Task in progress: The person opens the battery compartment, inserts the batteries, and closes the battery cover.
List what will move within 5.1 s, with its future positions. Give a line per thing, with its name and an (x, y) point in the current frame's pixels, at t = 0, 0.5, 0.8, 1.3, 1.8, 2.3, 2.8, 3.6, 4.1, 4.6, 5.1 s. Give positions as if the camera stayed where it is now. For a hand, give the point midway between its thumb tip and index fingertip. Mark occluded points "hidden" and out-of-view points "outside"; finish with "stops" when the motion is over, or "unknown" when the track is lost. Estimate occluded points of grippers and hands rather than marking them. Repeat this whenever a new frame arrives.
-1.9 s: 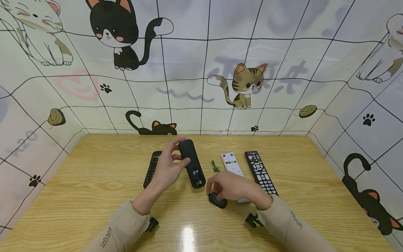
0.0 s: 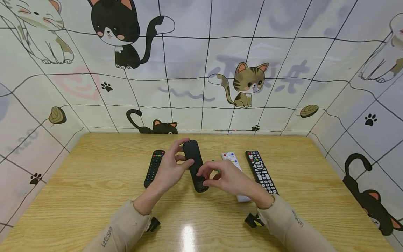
black remote control: (195, 165) (195, 165) (195, 165) (194, 165) (194, 164) (194, 162) (195, 162) (197, 158) (198, 160) (193, 161) (182, 171)
black battery cover: (200, 182) (200, 181) (201, 181) (199, 180) (199, 178) (198, 176) (200, 176) (204, 172) hidden hidden hidden
right hand: (202, 181) (203, 180) (203, 178) (203, 179) (202, 175) (203, 165) (203, 165) (200, 169) (199, 167) (203, 167) (203, 172)

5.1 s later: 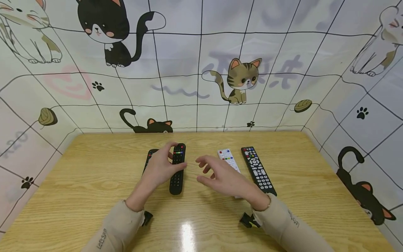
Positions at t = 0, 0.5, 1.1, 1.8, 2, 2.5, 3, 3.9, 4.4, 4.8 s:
black remote control: (178, 169) (170, 179) (164, 182) (168, 188) stops
black remote control: (149, 158) (149, 158) (149, 158) (149, 158) (154, 168) (155, 168) (157, 162) (176, 154) (184, 162) (189, 163)
left hand: (185, 154) (180, 163) (176, 170) (160, 163) (156, 167) (157, 167) (157, 158) (177, 148) (184, 148) (188, 145)
right hand: (198, 170) (197, 175) (201, 176) (207, 178) (208, 178) (209, 179) (209, 179) (206, 179) (202, 178) (200, 175)

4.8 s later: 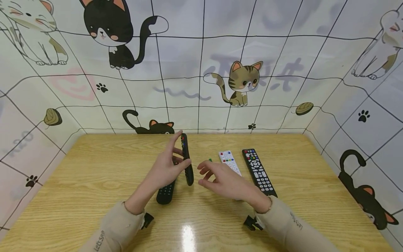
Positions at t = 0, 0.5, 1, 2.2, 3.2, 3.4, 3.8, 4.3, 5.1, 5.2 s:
black battery cover: hidden hidden hidden (201, 170) (201, 171) (201, 170) (202, 169) (203, 165) (207, 171) (208, 176)
left hand: (189, 146) (190, 146) (187, 144) (187, 143) (190, 145) (190, 145) (191, 146) (191, 147) (181, 142) (181, 142)
right hand: (200, 176) (198, 173) (196, 168) (197, 171) (198, 173) (199, 170) (201, 170) (202, 165) (205, 172) (205, 177)

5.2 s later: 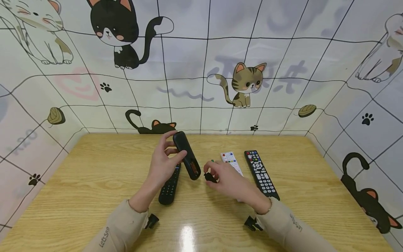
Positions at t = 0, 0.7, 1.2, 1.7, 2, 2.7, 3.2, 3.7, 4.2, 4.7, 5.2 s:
black battery cover: (210, 177) (212, 192) (214, 195) stops
green battery: hidden (218, 171) (218, 171) (218, 171) (218, 171) (218, 171) (218, 171) (211, 168) (203, 171) (200, 176) (199, 176)
right hand: (208, 178) (211, 195) (213, 180) (221, 170) (221, 171) (221, 173) (220, 174) (212, 170) (204, 173) (201, 178) (200, 178)

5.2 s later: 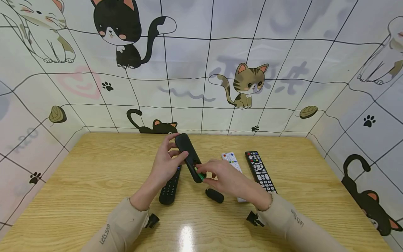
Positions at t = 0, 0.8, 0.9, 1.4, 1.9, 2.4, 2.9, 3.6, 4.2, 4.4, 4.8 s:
right hand: (201, 178) (201, 177) (201, 177) (201, 175) (202, 167) (203, 166) (203, 167) (202, 167) (204, 166) stops

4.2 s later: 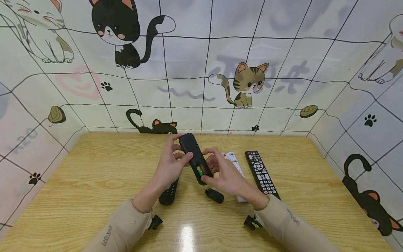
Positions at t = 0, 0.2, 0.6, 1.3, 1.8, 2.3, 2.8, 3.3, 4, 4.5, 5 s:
green battery: hidden hidden hidden (214, 166) (214, 166) (213, 163) (213, 160) (212, 157) (207, 163) (205, 171) (205, 173)
right hand: (204, 166) (203, 166) (204, 164) (213, 160) (214, 159) (215, 165) (216, 163) (211, 156) (208, 163) (206, 168) (204, 170)

